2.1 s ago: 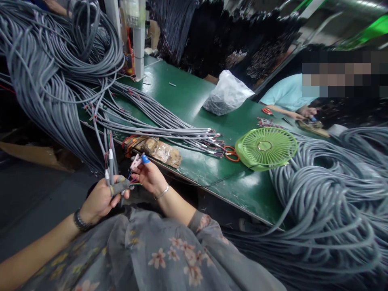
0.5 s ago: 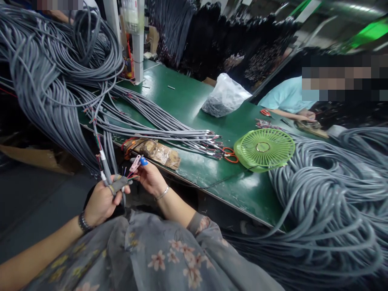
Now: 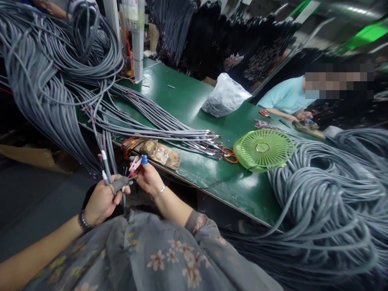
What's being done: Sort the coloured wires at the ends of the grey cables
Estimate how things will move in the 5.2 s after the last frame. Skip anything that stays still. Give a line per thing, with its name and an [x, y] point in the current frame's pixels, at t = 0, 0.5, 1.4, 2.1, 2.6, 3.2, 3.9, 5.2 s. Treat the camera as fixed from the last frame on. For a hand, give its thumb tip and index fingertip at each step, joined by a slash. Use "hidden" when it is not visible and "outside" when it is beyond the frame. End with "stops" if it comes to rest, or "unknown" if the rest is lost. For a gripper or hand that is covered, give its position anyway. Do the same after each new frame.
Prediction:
right hand: [139, 150]/[133, 160] [138, 152]/[133, 162] [140, 149]/[131, 160] [137, 152]/[131, 160] [140, 150]/[131, 160] [136, 153]/[132, 162] [140, 152]/[132, 166] [129, 174]/[131, 179]

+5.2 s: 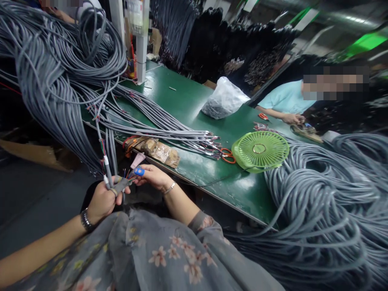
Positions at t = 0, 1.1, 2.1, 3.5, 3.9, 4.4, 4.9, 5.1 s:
left hand: [131, 184]/[127, 190] [137, 186]/[125, 196] [131, 182]/[125, 186] [129, 184]/[126, 188] [131, 186]/[127, 189] [133, 181]/[129, 184] [136, 178]/[131, 184] [135, 178]/[130, 184]
right hand: [131, 171]/[132, 176] [122, 179]/[128, 180] [124, 175]/[129, 177] [136, 168]/[138, 171] [131, 169]/[139, 174] [140, 151]/[136, 165] [140, 147]/[132, 158] [143, 148]/[132, 160]

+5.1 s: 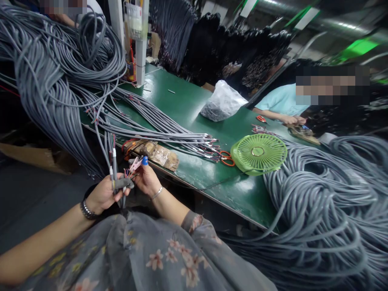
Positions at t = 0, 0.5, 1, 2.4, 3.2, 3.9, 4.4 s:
left hand: [134, 182]/[129, 188] [133, 182]/[129, 187] [133, 181]/[129, 186] [133, 179]/[127, 184] [132, 180]/[126, 182] [130, 186]/[122, 191] [132, 187]/[122, 193]
right hand: [142, 151]/[131, 163] [138, 156]/[132, 165] [138, 152]/[132, 163] [138, 151]/[133, 160] [138, 154]/[133, 162] [125, 175]/[126, 178] [120, 182]/[130, 181]

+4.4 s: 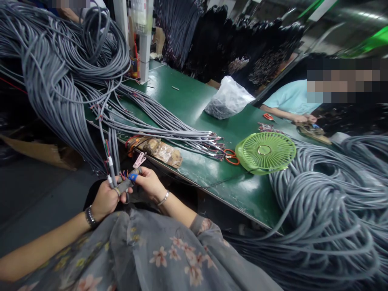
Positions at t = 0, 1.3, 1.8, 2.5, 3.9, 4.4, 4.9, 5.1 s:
left hand: [135, 183]/[125, 189] [135, 182]/[126, 187] [134, 184]/[126, 189] [135, 188]/[129, 196] [136, 177]/[131, 180] [135, 179]/[130, 183] [140, 190]/[137, 186] [139, 190]/[136, 187]
right hand: [123, 177]/[133, 177] [123, 177]/[134, 179] [123, 178]/[133, 180] [122, 181]/[131, 180] [142, 152]/[133, 160] [145, 151]/[138, 163] [141, 172]/[139, 174] [141, 176]/[138, 179]

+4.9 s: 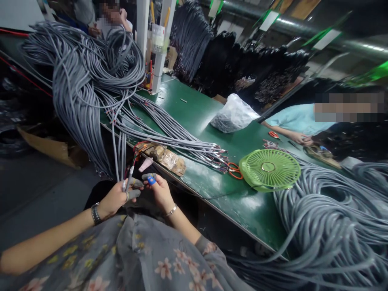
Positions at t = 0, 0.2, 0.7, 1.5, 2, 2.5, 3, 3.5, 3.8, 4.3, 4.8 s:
grey cable ends with coloured wires: [127, 184] [126, 186] [133, 189] [116, 203] [121, 194] [124, 194] [119, 197] [120, 196] [90, 191] [129, 198] [131, 195]
left hand: [143, 194]/[140, 189] [142, 194]/[139, 191] [145, 201]/[142, 194] [101, 197]/[103, 188] [135, 192]/[132, 198] [135, 201]/[133, 184] [100, 197]/[109, 204] [127, 199]/[121, 204] [99, 190]/[96, 206] [139, 203]/[134, 208] [141, 205]/[136, 207]
right hand: [145, 176]/[143, 178] [145, 179]/[142, 183] [137, 183]/[135, 176] [151, 188]/[146, 185] [133, 198]/[130, 196] [117, 207]/[119, 206] [144, 192]/[144, 193] [129, 197]/[128, 196] [126, 203]/[125, 204] [136, 192]/[138, 189] [130, 190]/[140, 190]

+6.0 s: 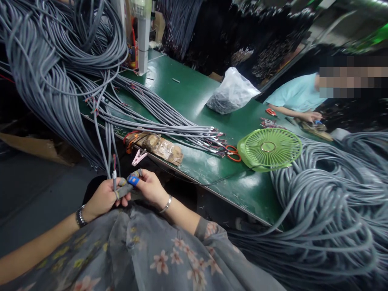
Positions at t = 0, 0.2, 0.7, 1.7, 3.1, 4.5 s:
grey cable ends with coloured wires: [118, 187] [117, 187] [113, 184] [116, 187] [112, 186] [117, 172]
left hand: [135, 190]/[128, 197] [135, 190]/[127, 197] [131, 183]/[124, 191] [130, 189]/[124, 194] [129, 184]/[123, 190] [130, 175]/[127, 179]
right hand: [122, 180]/[131, 181] [124, 180]/[127, 181] [125, 176]/[128, 177] [118, 180]/[128, 180] [118, 177]/[129, 179] [142, 144]/[132, 157]

